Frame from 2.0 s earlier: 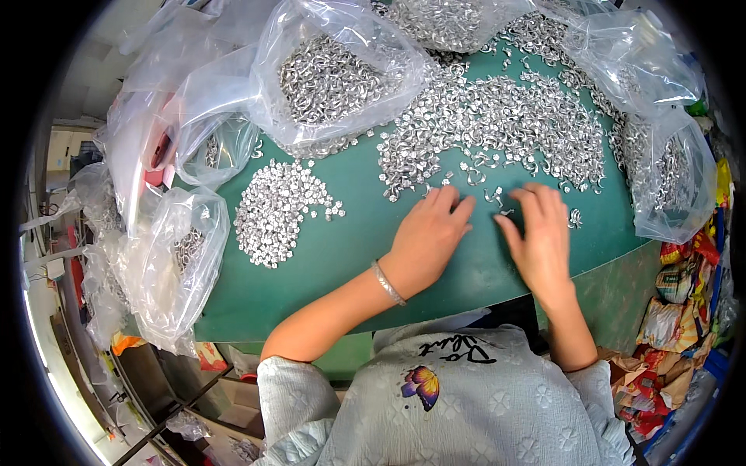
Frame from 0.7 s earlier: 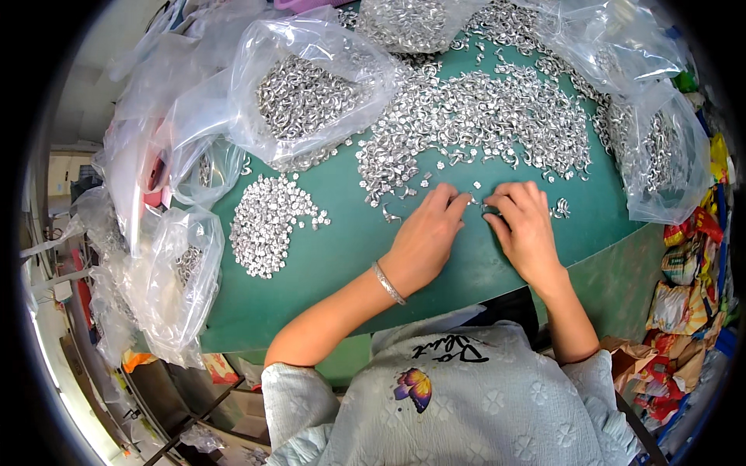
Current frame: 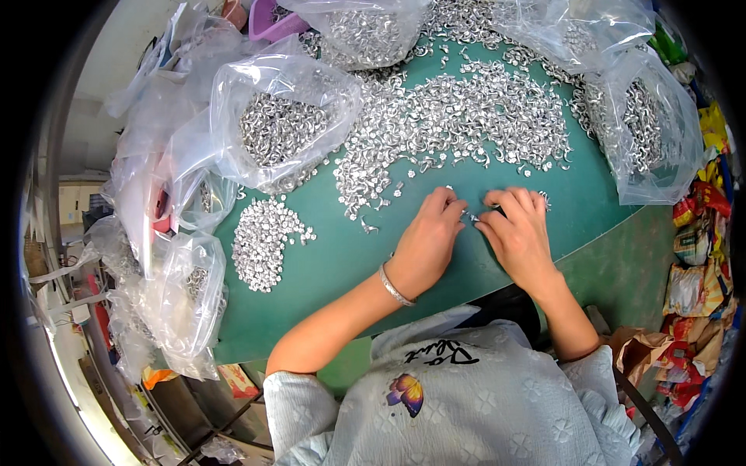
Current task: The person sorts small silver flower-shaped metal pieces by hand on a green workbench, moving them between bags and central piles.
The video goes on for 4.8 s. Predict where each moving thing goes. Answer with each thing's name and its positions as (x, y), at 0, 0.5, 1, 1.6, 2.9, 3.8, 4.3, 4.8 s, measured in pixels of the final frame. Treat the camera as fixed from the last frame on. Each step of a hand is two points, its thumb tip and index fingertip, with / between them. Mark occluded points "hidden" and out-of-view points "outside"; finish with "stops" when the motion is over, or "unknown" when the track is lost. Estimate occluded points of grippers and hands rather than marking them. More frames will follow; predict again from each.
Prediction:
left hand: (460, 227)/(466, 206) (438, 235)/(446, 212) (407, 267)/(409, 251) (395, 285)/(393, 265) (416, 280)/(413, 247) (406, 281)/(407, 256) (393, 221)/(392, 201) (377, 219)/(371, 201)
right hand: (482, 231)/(486, 220) (477, 225)/(478, 207) (545, 202)/(547, 195) (398, 219)/(394, 211) (418, 207)/(407, 193) (417, 218)/(406, 208) (442, 230)/(442, 222) (410, 203)/(392, 181)

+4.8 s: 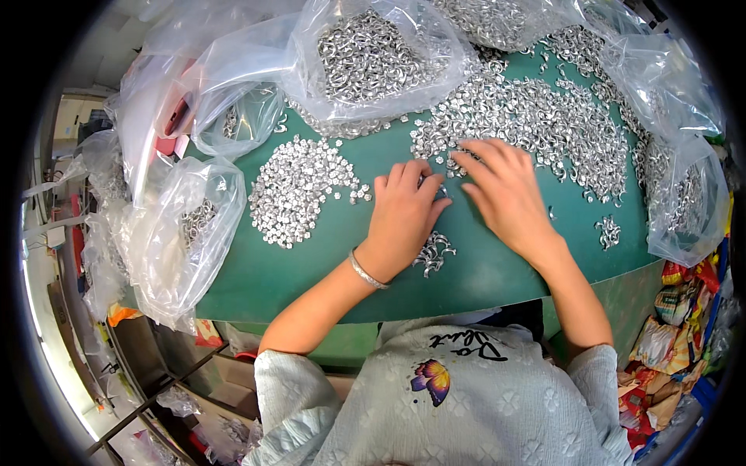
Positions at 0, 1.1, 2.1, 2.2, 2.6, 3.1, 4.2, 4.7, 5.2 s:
left hand: (437, 197)/(438, 177) (445, 234)/(462, 219) (453, 270)/(462, 255) (452, 269)/(461, 253) (453, 261)/(459, 234) (454, 257)/(456, 228) (483, 253)/(493, 234) (480, 194)/(488, 181) (469, 185)/(478, 172)
right hand: (477, 190)/(468, 163) (499, 190)/(500, 178) (504, 237)/(508, 222) (510, 232)/(514, 219) (513, 202)/(511, 197) outside (547, 212)/(552, 199) (526, 195)/(531, 182) (513, 195)/(514, 185)

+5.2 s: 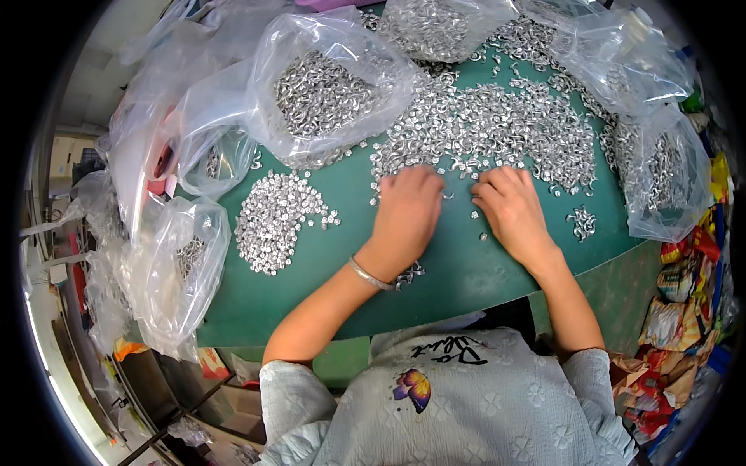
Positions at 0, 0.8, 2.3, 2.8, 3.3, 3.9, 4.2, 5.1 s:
small bunch of curved silver metal pieces: (409, 275) (420, 265) (400, 262) (398, 272) stops
left hand: (434, 198)/(440, 185) (431, 281)/(419, 242) (403, 264)/(403, 233) (416, 206)/(418, 194) (428, 280)/(424, 251) (396, 252)/(397, 230) (402, 208)/(402, 197) (420, 285)/(420, 254)
right hand: (479, 202)/(478, 192) (447, 258)/(439, 243) (544, 226)/(549, 222) (446, 214)/(447, 206) (421, 219)/(407, 198) (458, 218)/(456, 205) (457, 214)/(456, 203) (437, 180)/(435, 175)

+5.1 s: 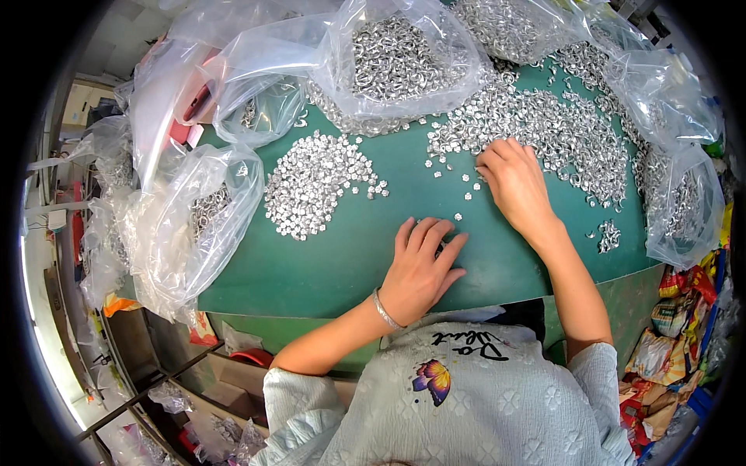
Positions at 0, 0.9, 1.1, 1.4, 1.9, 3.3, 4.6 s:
left hand: (453, 271)/(461, 240) (455, 259)/(461, 241) (448, 261)/(455, 243) (434, 200)/(440, 173) (433, 190)/(443, 179) (445, 270)/(451, 248) (488, 249)/(490, 242)
right hand: (485, 170)/(484, 165) (442, 167)/(435, 149) (478, 187)/(475, 176) (533, 183)/(532, 175) (500, 199)/(501, 194) (521, 213)/(524, 196) (533, 209)/(540, 195)

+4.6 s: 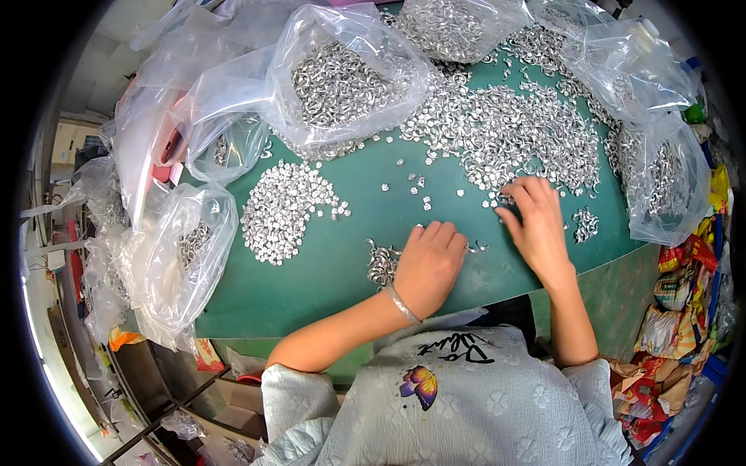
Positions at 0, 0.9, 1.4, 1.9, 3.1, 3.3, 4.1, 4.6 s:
left hand: (459, 254)/(459, 247) (468, 275)/(478, 256) (473, 279)/(482, 263) (471, 261)/(480, 223) (451, 211)/(450, 202) (448, 211)/(451, 203) (434, 227)/(437, 218) (402, 253)/(407, 238)
right hand: (503, 208)/(508, 193) (502, 191)/(503, 184) (497, 188)/(495, 184) (496, 222)/(496, 206) (519, 158)/(516, 141) (530, 192)/(532, 182) (484, 229)/(484, 223) (438, 243)/(432, 236)

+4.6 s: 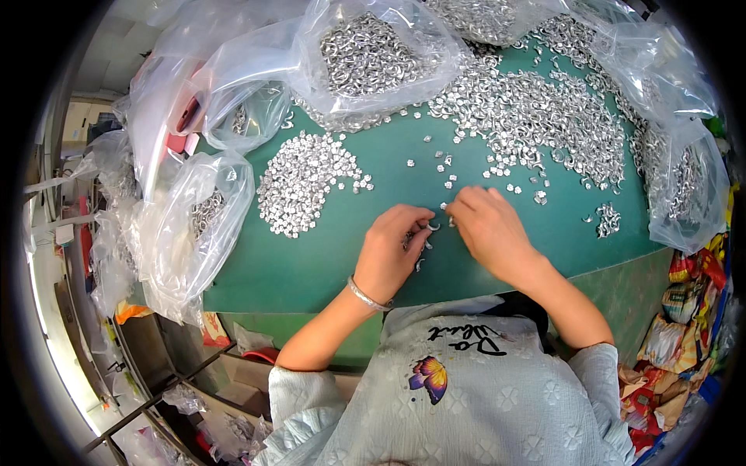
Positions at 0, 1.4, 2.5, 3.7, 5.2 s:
left hand: (423, 232)/(429, 217) (417, 241)/(422, 227) (506, 236)/(508, 225) (480, 182)/(496, 152) (461, 188)/(466, 180)
right hand: (460, 225)/(455, 217) (449, 238)/(442, 223) (527, 243)/(526, 224) (500, 212)/(507, 173) (530, 163)/(531, 156)

